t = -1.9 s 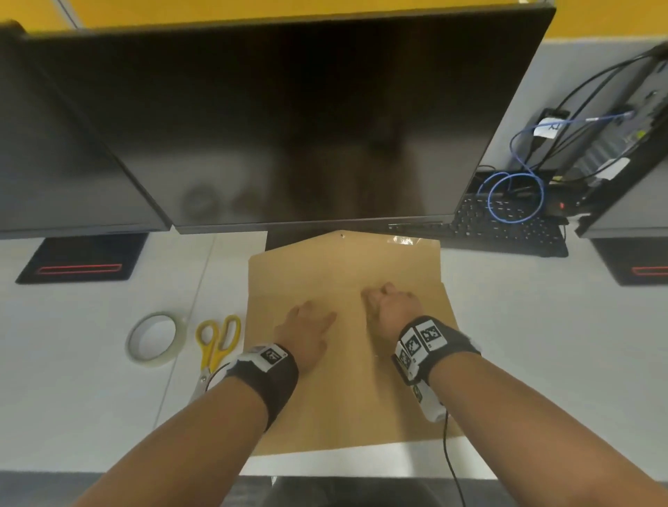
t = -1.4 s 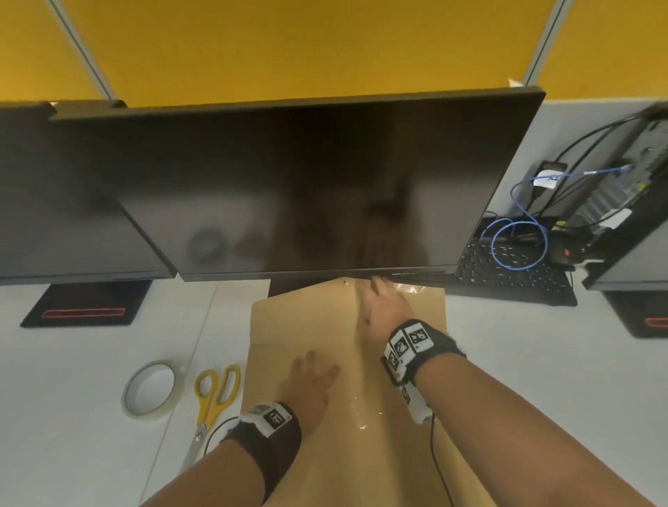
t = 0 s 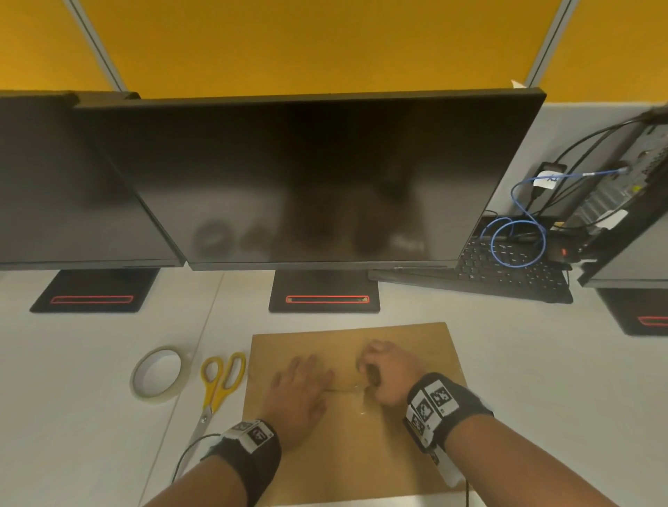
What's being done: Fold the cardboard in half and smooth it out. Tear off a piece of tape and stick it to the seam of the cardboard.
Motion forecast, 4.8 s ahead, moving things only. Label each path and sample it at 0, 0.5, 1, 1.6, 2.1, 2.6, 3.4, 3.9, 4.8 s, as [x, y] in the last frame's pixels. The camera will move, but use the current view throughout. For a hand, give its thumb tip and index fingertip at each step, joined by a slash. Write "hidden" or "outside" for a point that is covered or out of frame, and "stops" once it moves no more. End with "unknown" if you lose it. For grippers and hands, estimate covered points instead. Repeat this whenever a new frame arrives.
brown cardboard envelope: [353, 413] [351, 409] [347, 398] [352, 401] [348, 405] [331, 420] [328, 410] stops
roll of clear tape: [161, 373] [161, 373] [161, 373] [161, 373] [161, 373] [161, 373] [161, 373] [159, 370] [304, 361]
left hand: [323, 415]/[324, 391] [320, 374]/[329, 347] [301, 349]/[273, 320] [362, 413]/[351, 347] [345, 402]/[362, 353] [317, 416]/[347, 388] [198, 381]/[189, 346] [178, 385]/[179, 344] [311, 380]/[314, 337]
right hand: [372, 387]/[360, 373] [358, 363]/[366, 322] [373, 354]/[388, 330] [387, 358]/[404, 339] [365, 385]/[359, 345] [354, 400]/[355, 364] [344, 379]/[342, 350] [312, 388]/[299, 360] [325, 345]/[321, 333]

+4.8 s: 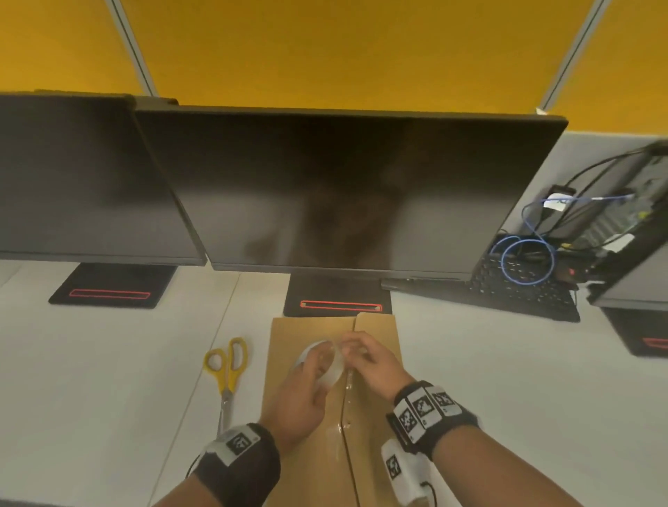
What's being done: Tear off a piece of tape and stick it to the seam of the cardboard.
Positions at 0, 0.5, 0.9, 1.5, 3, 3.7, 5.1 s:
roll of clear tape: [320, 364] [345, 363] [347, 358] [342, 351] [343, 390] [339, 402] [324, 455]
left hand: [329, 382]/[332, 339] [350, 374]/[355, 340] [356, 355]/[352, 358] [351, 334]/[339, 346] [365, 361]/[364, 355] [363, 394]/[362, 367] [358, 402]/[354, 430]
right hand: [343, 348]/[338, 336] [366, 338]/[363, 342] [366, 336]/[363, 343] [368, 324]/[362, 331] [384, 309]/[379, 315] [384, 312]/[379, 318] [384, 321]/[381, 329]

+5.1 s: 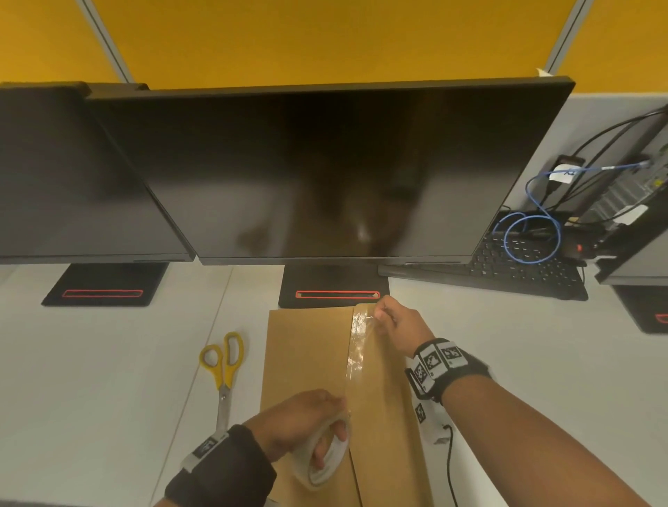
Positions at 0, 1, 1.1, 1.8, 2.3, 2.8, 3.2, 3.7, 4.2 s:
roll of clear tape: [322, 450] [324, 446] [323, 447] [328, 444] [331, 440] [331, 438] stops
left hand: [353, 396]/[349, 425] [340, 413]/[346, 430] [340, 409]/[345, 428] [340, 413]/[342, 424] [341, 396]/[338, 406] [340, 392]/[336, 400] [338, 397]/[335, 399] [348, 396]/[337, 410] [349, 399]/[341, 415]
right hand: [381, 309]/[378, 317] [365, 313]/[360, 320] [366, 314]/[359, 320] [365, 312]/[360, 318] [365, 314]/[361, 319] [365, 317]/[360, 322] [347, 357]/[356, 333] [343, 375]/[353, 334] [345, 387]/[354, 330]

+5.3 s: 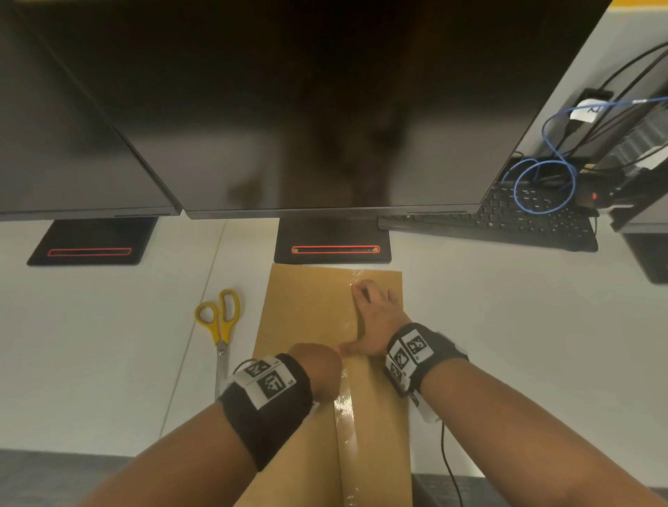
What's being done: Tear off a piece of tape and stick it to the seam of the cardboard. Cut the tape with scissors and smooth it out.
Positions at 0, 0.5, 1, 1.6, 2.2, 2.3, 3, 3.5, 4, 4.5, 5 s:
brown cardboard envelope: [340, 382] [332, 370] stops
roll of clear tape: hidden [309, 397] [298, 371] [297, 376] stops
yellow-handled scissors: [220, 335] [220, 335] [220, 335] [229, 313] [238, 291] [242, 300] [318, 271] [342, 266] [347, 275] [353, 278] [375, 272]
left hand: [323, 381]/[328, 372] [321, 372]/[322, 355] [303, 341]/[313, 340] [241, 309]/[232, 293] [252, 294]/[231, 268] [255, 284]/[236, 257] [331, 279]/[323, 270] [353, 313]/[349, 302] [326, 319]/[356, 285] [342, 352]/[377, 312] [327, 350]/[351, 333]
right hand: [335, 348]/[354, 284] [334, 362]/[351, 289] [333, 363]/[351, 288] [332, 361]/[351, 287] [335, 349]/[350, 286] [337, 344]/[351, 286] [355, 271]/[346, 290] [338, 267]/[334, 283] [350, 276]/[354, 292] [341, 277]/[351, 290] [361, 273]/[363, 276]

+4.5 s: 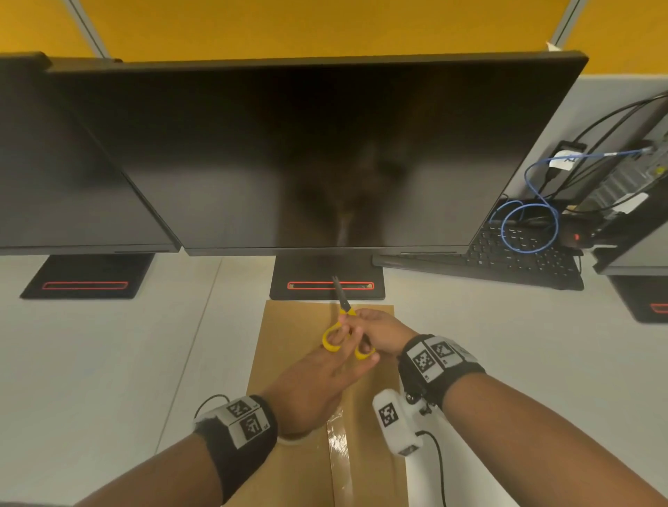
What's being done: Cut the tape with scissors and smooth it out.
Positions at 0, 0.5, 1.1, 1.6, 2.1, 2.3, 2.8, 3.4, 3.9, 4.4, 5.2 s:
roll of clear tape: [292, 437] [292, 437] [292, 416] [295, 416] [301, 411] [302, 410] [305, 405] [300, 400] [301, 376] [306, 370] [265, 337]
yellow-handled scissors: [348, 319] [368, 313] [366, 354] [376, 374] [400, 393] [398, 401] [382, 400] [381, 399] [384, 375] [406, 340] [419, 346]
left hand: [336, 393]/[371, 353] [321, 391]/[345, 373] [302, 386]/[308, 378] [312, 392]/[318, 383] [315, 387]/[324, 380] [318, 387]/[326, 380] [324, 380]/[330, 375] [318, 374]/[325, 369] [311, 350]/[318, 345] [313, 343]/[321, 338] [256, 314]/[262, 309]
right hand: [336, 316]/[345, 329] [355, 311]/[358, 315] [373, 362]/[354, 356] [400, 377]/[365, 363] [406, 388]/[382, 382] [411, 392]/[376, 387] [394, 384]/[357, 385] [397, 384]/[359, 386] [395, 372]/[366, 363] [423, 348]/[407, 332] [378, 365]/[384, 352]

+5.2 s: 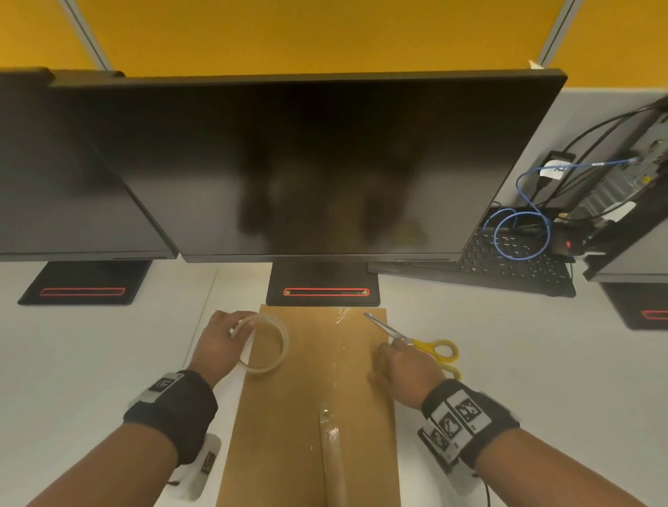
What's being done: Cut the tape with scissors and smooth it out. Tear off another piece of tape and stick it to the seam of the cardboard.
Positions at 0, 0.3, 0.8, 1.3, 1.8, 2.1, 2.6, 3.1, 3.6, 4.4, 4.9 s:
brown cardboard envelope: [317, 406] [317, 406] [297, 414] [304, 403] [307, 426] [317, 433] [313, 427] [324, 426] [324, 418] [315, 410] [315, 410]
roll of clear tape: [260, 343] [232, 347] [203, 354] [169, 375] [169, 375] [169, 375] [169, 375] [169, 375] [169, 375] [169, 375] [158, 363]
left hand: [252, 320]/[258, 315] [216, 332]/[219, 331] [185, 353]/[182, 330] [311, 376]/[307, 330] [304, 376]/[295, 335] [306, 377]/[285, 344] [302, 385]/[288, 344] [296, 383]/[268, 351] [306, 418]/[302, 373] [227, 373]/[230, 346] [200, 372]/[181, 328]
right hand: [372, 371]/[379, 358] [348, 403]/[356, 354] [346, 406]/[343, 354] [346, 403]/[332, 352] [322, 404]/[306, 366] [320, 408]/[298, 365] [332, 396]/[301, 382] [352, 399]/[323, 396] [355, 396]/[326, 388] [346, 375]/[335, 369] [338, 363]/[332, 348]

